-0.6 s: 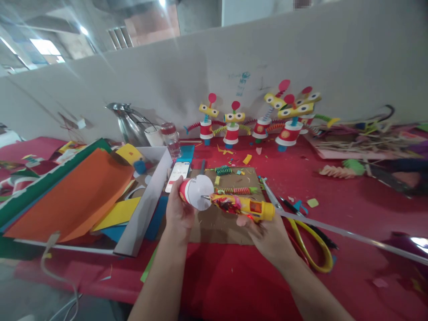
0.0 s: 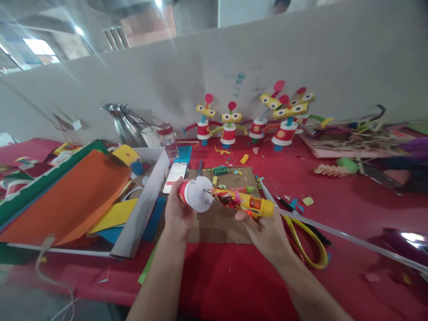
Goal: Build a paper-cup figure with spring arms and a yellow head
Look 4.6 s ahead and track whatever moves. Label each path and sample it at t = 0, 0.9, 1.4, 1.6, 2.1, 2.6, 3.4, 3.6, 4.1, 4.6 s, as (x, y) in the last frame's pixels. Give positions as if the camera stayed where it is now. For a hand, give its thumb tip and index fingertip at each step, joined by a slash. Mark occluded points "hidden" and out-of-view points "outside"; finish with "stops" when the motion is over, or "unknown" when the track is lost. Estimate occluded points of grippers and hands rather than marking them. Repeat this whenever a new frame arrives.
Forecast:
right hand: (234, 208)/(236, 216) (236, 208)/(245, 225) (237, 206)/(238, 220) (236, 207)/(239, 220) (233, 212)/(232, 226) (235, 205)/(234, 212) (233, 210)/(229, 215) (233, 206)/(230, 208) stops

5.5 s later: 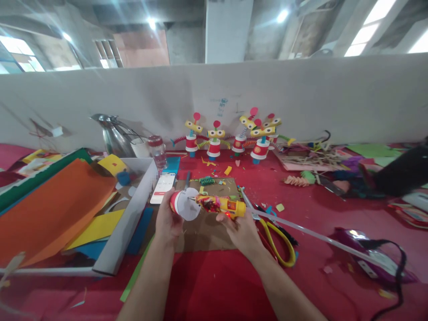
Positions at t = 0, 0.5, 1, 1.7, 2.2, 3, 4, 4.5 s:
red and white paper cup: (185, 204) (177, 200) (183, 200) (188, 203) (192, 206) (187, 205) stops
yellow hot glue gun: (225, 206) (264, 193) (282, 193) (279, 195) (279, 195) (285, 197) (230, 198) (226, 204)
short cardboard tube: hidden (229, 213) (229, 213) (213, 201) (210, 206) (230, 217) hidden hidden
left hand: (176, 189)/(178, 189) (168, 188)/(170, 184) (172, 188)/(173, 186) (178, 190)/(182, 192) (184, 189)/(188, 191) (178, 190)/(178, 188) (176, 190)/(179, 190) (179, 191)/(185, 189)
right hand: (215, 211)/(214, 218) (248, 203)/(257, 207) (278, 195)/(280, 192) (215, 207)/(216, 194) (210, 214)/(212, 200) (285, 202)/(287, 202) (222, 213)/(219, 212) (225, 213)/(218, 227)

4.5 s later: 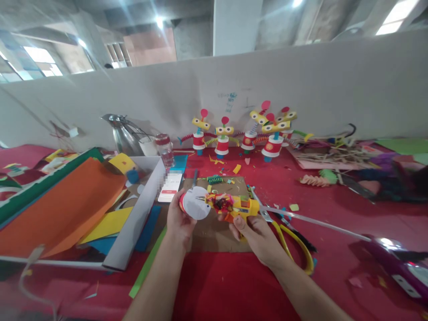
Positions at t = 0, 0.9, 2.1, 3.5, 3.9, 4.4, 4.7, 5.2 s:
yellow hot glue gun: (235, 205) (237, 205) (233, 208) (240, 203) (237, 207) (237, 208) (239, 205) (270, 191)
left hand: (186, 190)/(192, 188) (189, 191)/(194, 190) (182, 189)/(186, 187) (180, 188)/(186, 184) (179, 186)/(182, 182) (182, 188)/(188, 184) (188, 190)/(193, 188) (185, 189)/(188, 188)
right hand: (234, 215)/(227, 228) (235, 213)/(240, 234) (230, 217)/(239, 237) (236, 211)/(238, 226) (234, 214)/(241, 230) (235, 215)/(245, 234) (237, 214)/(247, 234) (257, 193)/(259, 202)

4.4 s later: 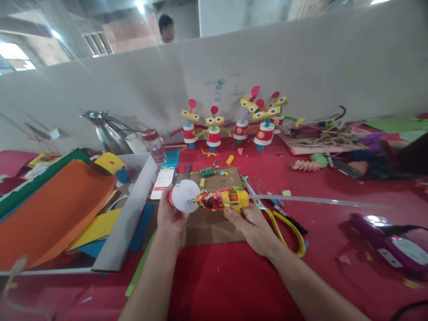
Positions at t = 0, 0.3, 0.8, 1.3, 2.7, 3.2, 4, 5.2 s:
red and white paper cup: (184, 196) (188, 198) (185, 196) (186, 196) (194, 202) (195, 202) (193, 202) (211, 202)
yellow hot glue gun: (225, 200) (227, 197) (258, 180) hidden (297, 187) stops
short cardboard tube: hidden hidden (230, 209) (230, 209) (208, 202) (208, 202) (216, 209) hidden
left hand: (172, 184)/(178, 180) (178, 185)/(184, 183) (175, 185)/(178, 183) (174, 184)/(177, 180) (186, 186)/(188, 188) (187, 187)/(188, 189) (194, 190)/(186, 182) (223, 221)/(209, 184)
right hand: (225, 207)/(237, 225) (227, 206)/(238, 224) (247, 183)/(250, 192) (260, 191)/(262, 185) (207, 208)/(204, 195) (207, 209)/(204, 195) (249, 176)/(243, 173) (225, 199)/(219, 175)

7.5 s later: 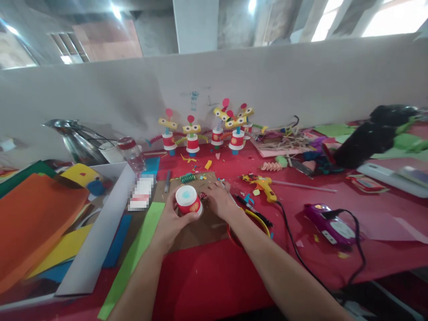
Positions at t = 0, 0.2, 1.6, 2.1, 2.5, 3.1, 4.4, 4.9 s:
left hand: (194, 207)/(183, 187) (157, 192)/(161, 187) (166, 205)/(173, 197) (139, 185)/(150, 186) (158, 191)/(158, 188) (175, 187)/(177, 188) unknown

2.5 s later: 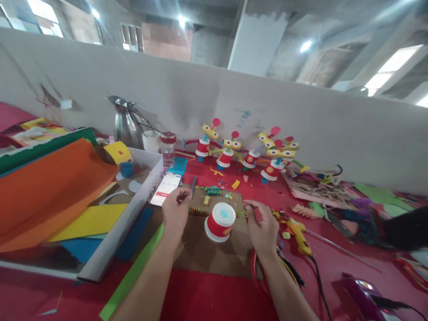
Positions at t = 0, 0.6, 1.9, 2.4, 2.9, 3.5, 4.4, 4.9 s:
small yellow paper piece: (207, 201) (207, 201) hidden (228, 208) (229, 212) (227, 208) stops
left hand: (190, 195)/(191, 192) (204, 196)/(204, 197) unknown

